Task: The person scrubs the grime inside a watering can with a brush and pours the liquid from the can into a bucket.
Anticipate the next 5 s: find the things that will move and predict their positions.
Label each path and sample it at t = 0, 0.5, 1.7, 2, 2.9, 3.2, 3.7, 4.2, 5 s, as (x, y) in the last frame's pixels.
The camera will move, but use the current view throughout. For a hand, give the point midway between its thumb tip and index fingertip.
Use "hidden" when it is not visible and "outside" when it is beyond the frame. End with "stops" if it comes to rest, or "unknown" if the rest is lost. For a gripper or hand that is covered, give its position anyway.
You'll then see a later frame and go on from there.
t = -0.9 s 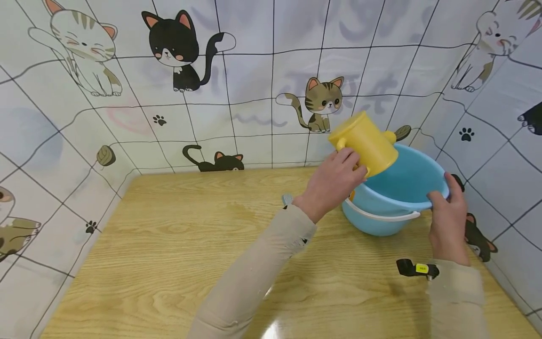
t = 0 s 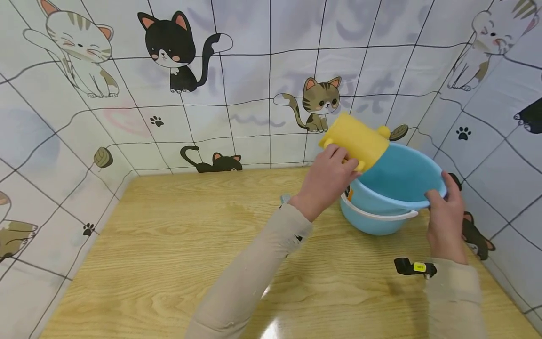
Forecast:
yellow watering can: (357, 142) (348, 142) (319, 166) (320, 168) (286, 165) (270, 172) (239, 180) (217, 188) (194, 199)
left hand: (361, 171) (355, 171) (330, 171) (324, 169) (285, 176) (267, 183) (237, 193) (215, 200) (192, 208)

